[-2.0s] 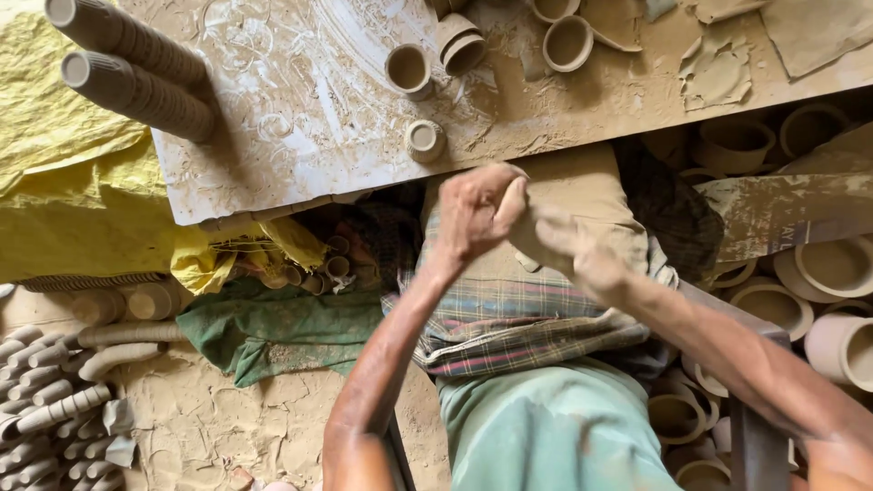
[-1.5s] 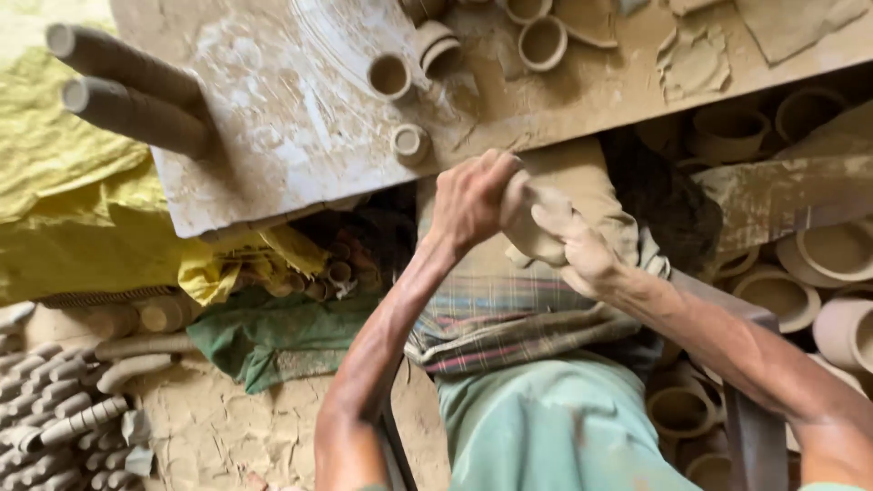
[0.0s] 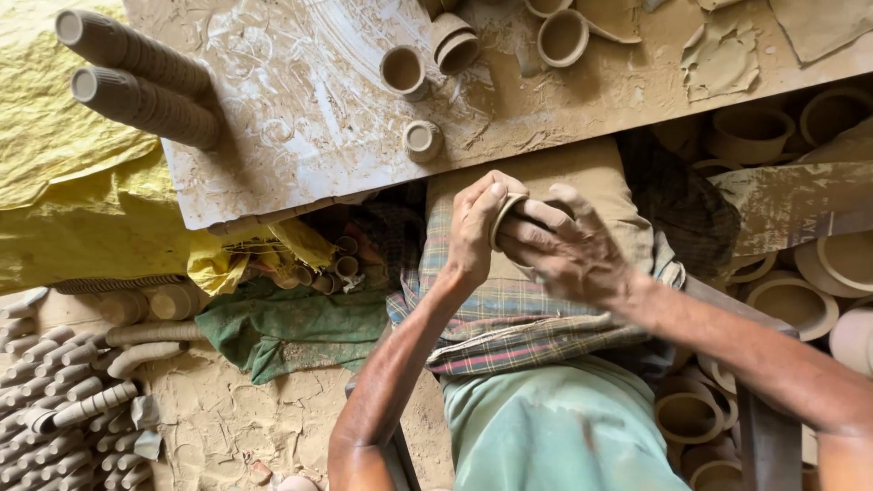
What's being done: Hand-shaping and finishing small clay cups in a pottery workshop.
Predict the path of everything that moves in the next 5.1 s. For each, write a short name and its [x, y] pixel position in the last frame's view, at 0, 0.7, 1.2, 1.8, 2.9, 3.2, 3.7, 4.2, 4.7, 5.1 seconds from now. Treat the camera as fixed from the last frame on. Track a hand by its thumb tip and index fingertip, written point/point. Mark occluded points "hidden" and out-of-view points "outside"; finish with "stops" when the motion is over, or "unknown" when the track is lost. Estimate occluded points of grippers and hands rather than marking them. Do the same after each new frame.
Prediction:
small ribbed clay cup: [505, 218] [494, 202] [508, 199] [504, 207] [472, 204] [472, 208] [478, 193] [488, 229] hidden hidden
clay-covered sandpaper piece: [548, 211] [514, 223] [527, 214] [541, 203] [532, 215] [534, 186] [507, 229] [524, 246] [562, 216] [562, 211]
left hand: [496, 185]/[515, 198] [492, 179]/[503, 186] [506, 179]/[515, 187] [499, 180]/[513, 195] [470, 170]/[493, 181] [453, 169]/[486, 180] [472, 177]/[490, 178] [486, 206]/[492, 190] [528, 169]/[537, 162] [524, 162]/[537, 161]
right hand: [510, 252]/[496, 232] [505, 257]/[490, 234] [511, 250]/[497, 222] [513, 240]/[494, 217] [542, 226]/[520, 205] [511, 229]/[482, 206] [502, 235]/[484, 225] [523, 229]/[508, 236] [530, 211]/[517, 200] [536, 213]/[513, 199]

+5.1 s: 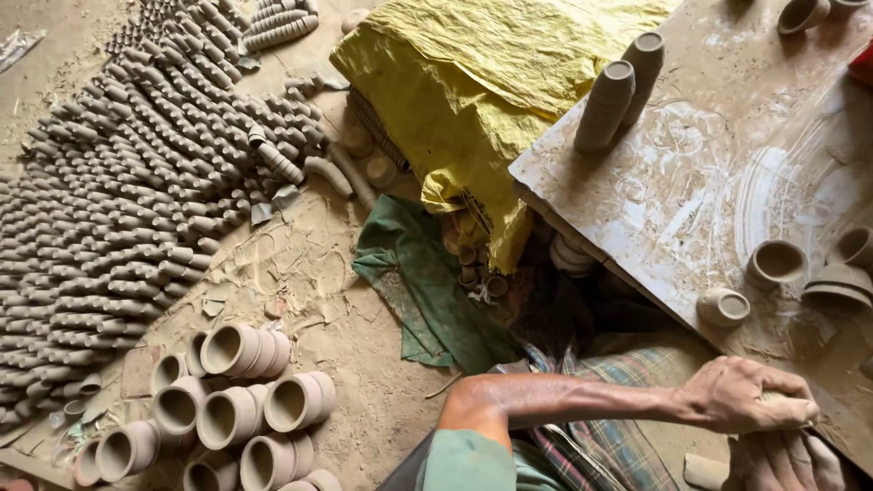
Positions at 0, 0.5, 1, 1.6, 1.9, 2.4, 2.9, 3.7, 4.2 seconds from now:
small ribbed clay cup: hidden hidden hidden [773, 402] [780, 395] [769, 397] [746, 365] [770, 388] [757, 378]
clay-covered sandpaper piece: [764, 465] [763, 461] [752, 460] [740, 459] [736, 452] [729, 441] [835, 486] [855, 462] [868, 444]
left hand: [806, 408]/[804, 418] [795, 432]/[812, 419] [825, 420]/[801, 413] [792, 415]/[808, 413] [789, 387]/[788, 401] [799, 391]/[802, 396] [773, 349]/[775, 367] [793, 372]/[801, 390] [774, 334]/[784, 387]
right hand: [740, 439]/[740, 410] [755, 445]/[752, 416] [777, 451]/[771, 424] [761, 453]/[767, 423] [734, 432]/[744, 398] [742, 433]/[725, 407] [822, 487]/[820, 451] [756, 427]/[762, 397] [801, 456]/[813, 422]

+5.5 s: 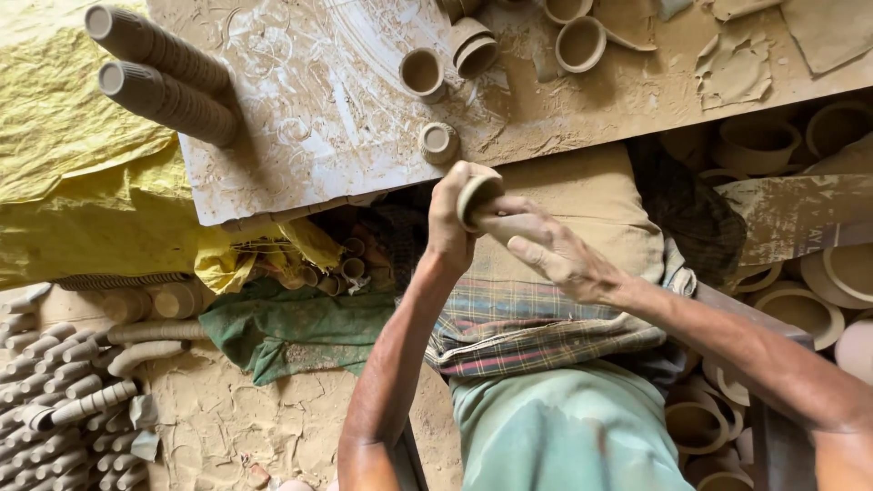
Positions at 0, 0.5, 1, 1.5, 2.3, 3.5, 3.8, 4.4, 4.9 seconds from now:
small ribbed clay cup: [479, 200] [489, 208] [497, 206] [478, 205] [496, 213] [484, 207] [490, 207] [519, 217] [514, 223]
clay-covered sandpaper piece: [510, 229] [510, 220] [515, 225] [534, 242] [506, 239] [501, 232] [517, 232] [546, 232] [547, 249]
left hand: [469, 172]/[496, 187] [472, 172]/[502, 187] [488, 180]/[507, 192] [460, 167]/[493, 183] [480, 183]/[502, 189] [470, 175]/[491, 182] [473, 173]/[499, 184] [520, 210]/[524, 194] [511, 201]/[515, 194]
right hand: [514, 247]/[492, 217] [509, 241]/[498, 218] [521, 236]/[496, 213] [538, 236]/[511, 214] [511, 253]/[491, 237] [497, 253]/[484, 228] [511, 258]/[489, 236] [527, 239]/[526, 249] [521, 259]/[509, 246]

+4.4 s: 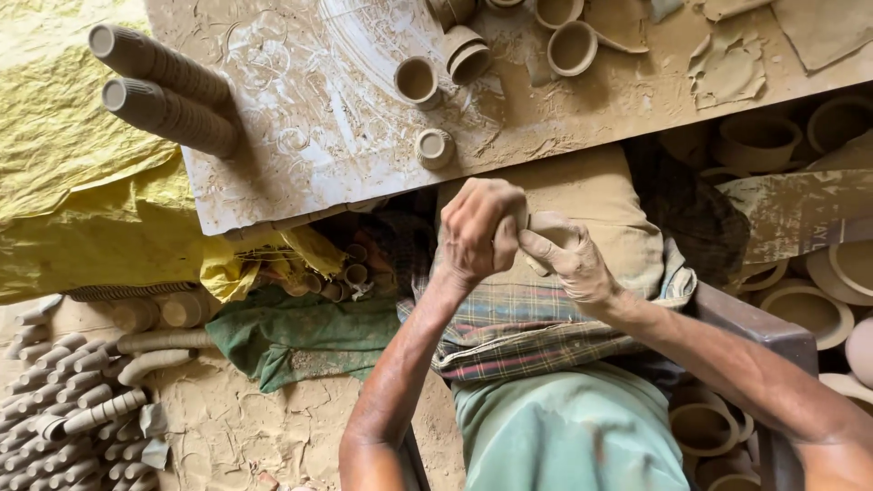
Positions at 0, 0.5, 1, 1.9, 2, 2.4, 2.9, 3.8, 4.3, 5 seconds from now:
small ribbed clay cup: [516, 222] [509, 231] [502, 215] [474, 224] [475, 225] [487, 220] [500, 226] [517, 217] [511, 219] [487, 215]
clay-covered sandpaper piece: [544, 237] [545, 254] [524, 228] [578, 218] [576, 220] [557, 246] [530, 248] [538, 254] [547, 255] [552, 223]
left hand: [517, 215]/[521, 200] [508, 207]/[512, 200] [501, 192]/[510, 203] [458, 179]/[489, 201] [457, 179]/[489, 202] [470, 189]/[501, 199] [495, 212]/[503, 200] [515, 204]/[524, 203] [514, 203]/[518, 199] [488, 182]/[506, 190]
right hand: [526, 244]/[525, 254] [520, 264]/[508, 251] [508, 255]/[497, 239] [567, 232]/[548, 199] [567, 236]/[548, 202] [547, 248]/[526, 230] [506, 268]/[496, 260] [536, 252]/[514, 248] [551, 226]/[521, 228] [604, 229]/[592, 234]

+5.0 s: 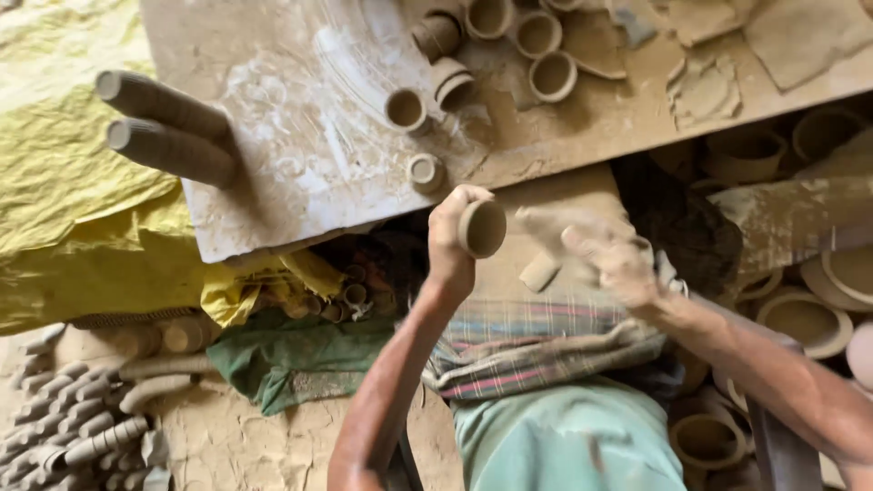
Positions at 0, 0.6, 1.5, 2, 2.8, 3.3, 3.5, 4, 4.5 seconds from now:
small ribbed clay cup: [480, 228] [536, 281] [250, 217] [222, 198] [249, 198] stops
small ribbed clay cup: [426, 172] [426, 172] [426, 172] [426, 172] [472, 211] [568, 292] [571, 297] [549, 296] [550, 293]
clay-covered sandpaper piece: [552, 235] [632, 203] [625, 215] [629, 216] [628, 219] [638, 217] [634, 219] [633, 225] [632, 229]
left hand: [484, 196]/[502, 203] [524, 244]/[560, 275] [280, 209]/[239, 206] [259, 190]/[244, 192] [445, 184]/[493, 222] [533, 263]/[572, 282] [536, 289]/[570, 273] [529, 281]/[573, 289] [524, 266]/[562, 271]
right hand: [603, 240]/[592, 245] [625, 210]/[610, 186] [615, 229]/[604, 197] [613, 230]/[606, 198] [609, 232]/[602, 194] [616, 232]/[609, 195] [615, 232]/[607, 196] [613, 239]/[606, 201] [610, 242]/[604, 203]

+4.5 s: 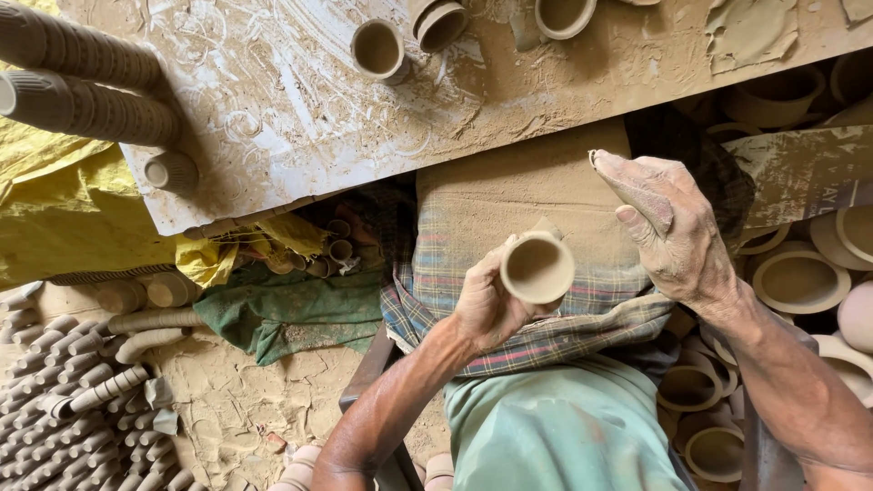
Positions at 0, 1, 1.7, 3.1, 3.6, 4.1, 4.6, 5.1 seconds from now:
small ribbed clay cup: [537, 269] [533, 220] [555, 225] [553, 220] [571, 225] [578, 225] [591, 226] [586, 239]
clay-covered sandpaper piece: [637, 195] [597, 218] [598, 224] [583, 216] [600, 218] [596, 234] [618, 214] [610, 246]
left hand: [508, 236]/[552, 239] [541, 242]/[516, 194] [566, 256]/[540, 200] [568, 252]/[538, 194] [573, 264]/[557, 205] [575, 246]/[581, 219] [579, 259]/[580, 210] [587, 270]/[573, 218]
right hand: [609, 210]/[604, 161] [602, 209]/[579, 167] [647, 181]/[555, 163] [587, 207]/[546, 168] [596, 215]/[556, 175] [597, 250]/[580, 186] [624, 222]/[592, 167] [609, 261]/[590, 188]

